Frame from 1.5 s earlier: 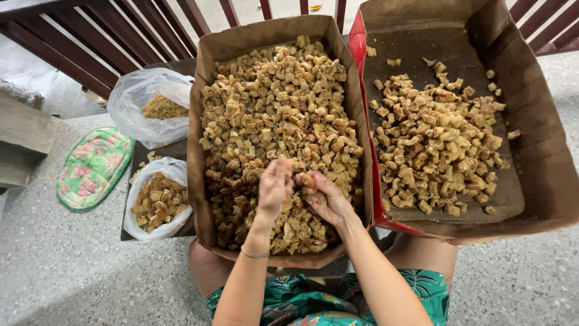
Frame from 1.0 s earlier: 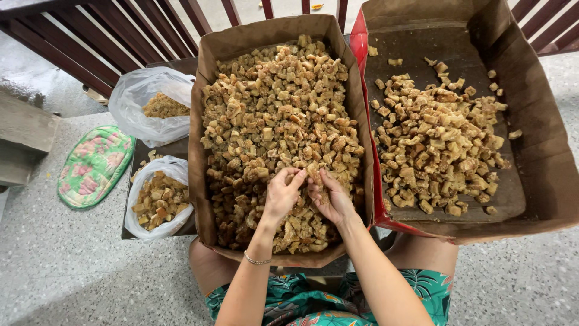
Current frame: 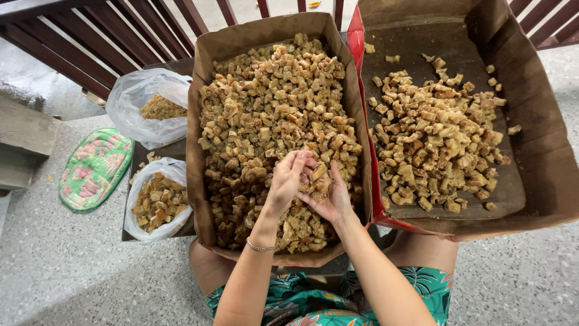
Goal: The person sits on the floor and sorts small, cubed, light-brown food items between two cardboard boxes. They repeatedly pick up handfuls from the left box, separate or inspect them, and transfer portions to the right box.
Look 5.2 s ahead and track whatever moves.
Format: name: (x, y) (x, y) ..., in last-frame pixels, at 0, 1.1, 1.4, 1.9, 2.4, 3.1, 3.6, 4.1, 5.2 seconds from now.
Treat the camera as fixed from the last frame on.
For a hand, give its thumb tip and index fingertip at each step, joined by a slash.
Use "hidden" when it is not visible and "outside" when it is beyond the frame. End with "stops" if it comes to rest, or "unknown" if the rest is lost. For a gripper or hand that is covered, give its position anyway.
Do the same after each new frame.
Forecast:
handful of light-brown food cubes: (317, 180) (307, 178) (309, 183) (312, 181) (307, 181) (323, 176) (339, 172) (432, 118) hidden
left hand: (301, 155)/(312, 157) (282, 171)/(292, 165) (298, 173)/(298, 162) (291, 163)/(298, 165) (288, 157)/(297, 166) (304, 175)/(314, 161) (288, 199)/(279, 184) (302, 241)/(294, 208) (292, 172)/(296, 167)
right hand: (337, 160)/(308, 160) (319, 160)/(306, 159) (305, 177)/(299, 173) (311, 176)/(304, 170) (310, 174)/(303, 169) (341, 159)/(314, 159) (348, 153)/(338, 156) (462, 90)/(469, 87) (314, 170)/(305, 162)

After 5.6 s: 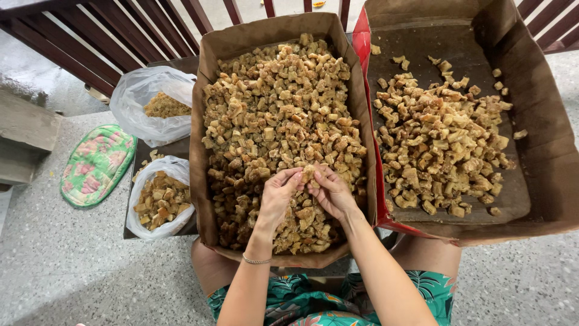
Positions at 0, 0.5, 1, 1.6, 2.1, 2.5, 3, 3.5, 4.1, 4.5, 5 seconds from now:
handful of light-brown food cubes: (308, 176) (303, 177) (305, 180) (308, 180) (308, 174) (325, 180) (315, 180) (316, 180) (331, 179) (307, 183) (307, 181)
left hand: (299, 174)/(304, 168) (292, 174)/(297, 169) (295, 173)/(300, 171) (298, 176)/(302, 172) (293, 168)/(300, 164) (328, 193)/(322, 176) (305, 170)/(305, 169) (304, 171)/(310, 168) (303, 207)/(305, 198) (298, 177)/(298, 166) (296, 173)/(294, 169)
right hand: (317, 172)/(311, 166) (311, 175)/(308, 169) (311, 177)/(310, 174) (305, 180)/(303, 175) (318, 171)/(311, 161) (335, 163)/(314, 160) (321, 166)/(314, 167) (327, 165)/(319, 163) (351, 158)/(337, 166) (315, 174)/(303, 172) (302, 184)/(304, 176)

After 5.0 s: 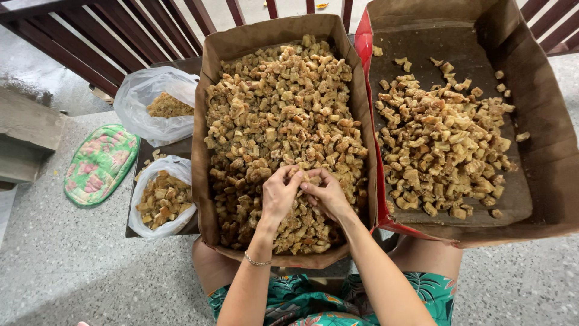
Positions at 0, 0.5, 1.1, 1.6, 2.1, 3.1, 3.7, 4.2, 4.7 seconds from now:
handful of light-brown food cubes: (308, 182) (316, 186) (316, 185) (315, 193) (319, 188) (330, 179) (441, 120) hidden hidden
left hand: (297, 174)/(295, 169) (295, 172)/(300, 166) (293, 171)/(303, 170) (305, 181)/(301, 167) (311, 181)/(307, 175) (277, 180)/(281, 171) (302, 214)/(290, 180) (281, 196)/(275, 181) (290, 165)/(302, 158)
right hand: (304, 185)/(305, 177) (322, 179)/(313, 167) (317, 178)/(313, 169) (311, 178)/(304, 176) (319, 173)/(312, 174) (347, 158)/(327, 157) (476, 81)/(483, 84) (332, 155)/(320, 157) (335, 161)/(310, 156)

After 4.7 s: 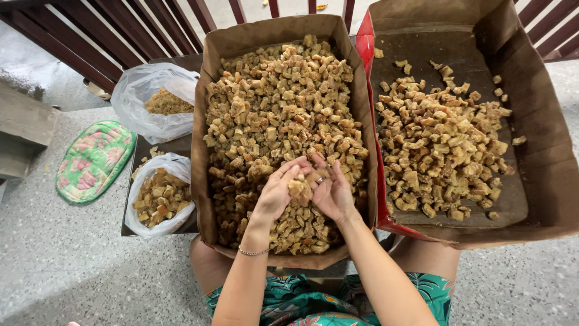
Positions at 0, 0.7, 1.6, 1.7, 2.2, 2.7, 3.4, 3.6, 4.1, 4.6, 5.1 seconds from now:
handful of light-brown food cubes: (299, 187) (312, 182) (307, 187) (306, 185) (317, 183) (315, 183) (323, 179) (327, 177) (335, 178) (321, 184) (344, 172)
left hand: (294, 165)/(306, 159) (301, 169)/(307, 152) (301, 169)/(302, 172) (300, 170)/(302, 173) (295, 171)/(311, 172) (297, 175)/(303, 164) (297, 190)/(299, 178) (325, 223)/(321, 201) (308, 201)/(310, 188) (305, 189)/(310, 171) (271, 178)/(292, 154)
right hand: (339, 162)/(313, 156) (336, 161)/(309, 156) (310, 178)/(304, 175) (314, 176)/(310, 176) (330, 171)/(320, 165) (330, 165)/(306, 166) (341, 162)/(319, 159) (347, 161)/(325, 158) (353, 160)/(338, 160) (333, 165)/(313, 163) (362, 159)/(349, 149)

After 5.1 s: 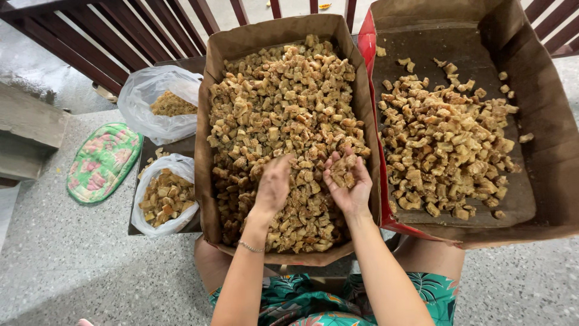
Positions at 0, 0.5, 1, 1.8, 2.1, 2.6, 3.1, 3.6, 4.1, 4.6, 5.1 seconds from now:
handful of light-brown food cubes: (343, 171) (336, 173) (329, 182) (461, 122) hidden hidden hidden hidden hidden hidden hidden
handful of light-brown food cubes: hidden hidden hidden hidden hidden (290, 184) (316, 185) (320, 188) (316, 188) (318, 191) (310, 190)
left hand: (269, 177)/(290, 154) (287, 180)/(289, 171) (325, 177)/(325, 160) (298, 164)/(286, 145) (322, 193)/(303, 158) (296, 189)/(293, 172) (289, 180)/(293, 163) (304, 177)/(305, 169) (294, 165)/(304, 156) (290, 160)/(303, 155) (278, 158)/(291, 146)
right hand: (360, 158)/(348, 148) (357, 156)/(339, 157) (346, 160)/(321, 157) (486, 84)/(505, 82) (419, 118)/(409, 118) (336, 163)/(323, 158) (337, 161)/(307, 159) (347, 162)/(306, 159) (337, 165)/(311, 162) (325, 168)/(308, 169) (316, 177)/(308, 175)

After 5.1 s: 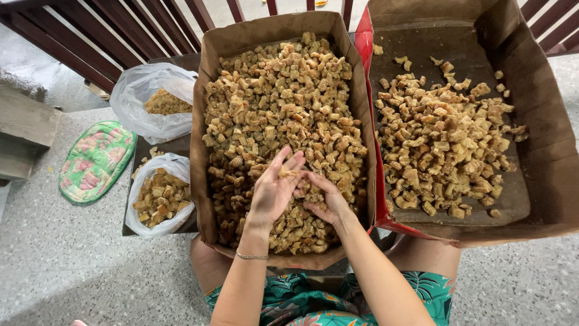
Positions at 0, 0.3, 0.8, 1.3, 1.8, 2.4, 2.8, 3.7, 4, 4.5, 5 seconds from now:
handful of light-brown food cubes: (309, 189) (314, 195) (310, 185) (313, 184) (309, 189) (361, 170) (468, 128) hidden hidden hidden hidden
handful of light-brown food cubes: hidden hidden hidden hidden hidden hidden hidden (304, 176) (300, 178) (318, 178) (336, 171)
left hand: (277, 157)/(290, 145) (306, 171)/(306, 153) (292, 177)/(302, 175) (290, 176)/(300, 169) (292, 171)/(295, 165) (296, 185)/(285, 165) (296, 188)/(294, 175) (301, 176)/(300, 172) (288, 174)/(294, 174) (310, 192)/(312, 173) (303, 214)/(296, 190)
right hand: (315, 176)/(307, 173) (316, 174)/(306, 175) (314, 178)/(313, 170) (326, 165)/(307, 166) (308, 180)/(303, 178) (378, 146)/(361, 150) (481, 97)/(490, 96) (310, 182)/(308, 173) (307, 183)/(303, 175) (331, 167)/(317, 171) (349, 163)/(337, 162)

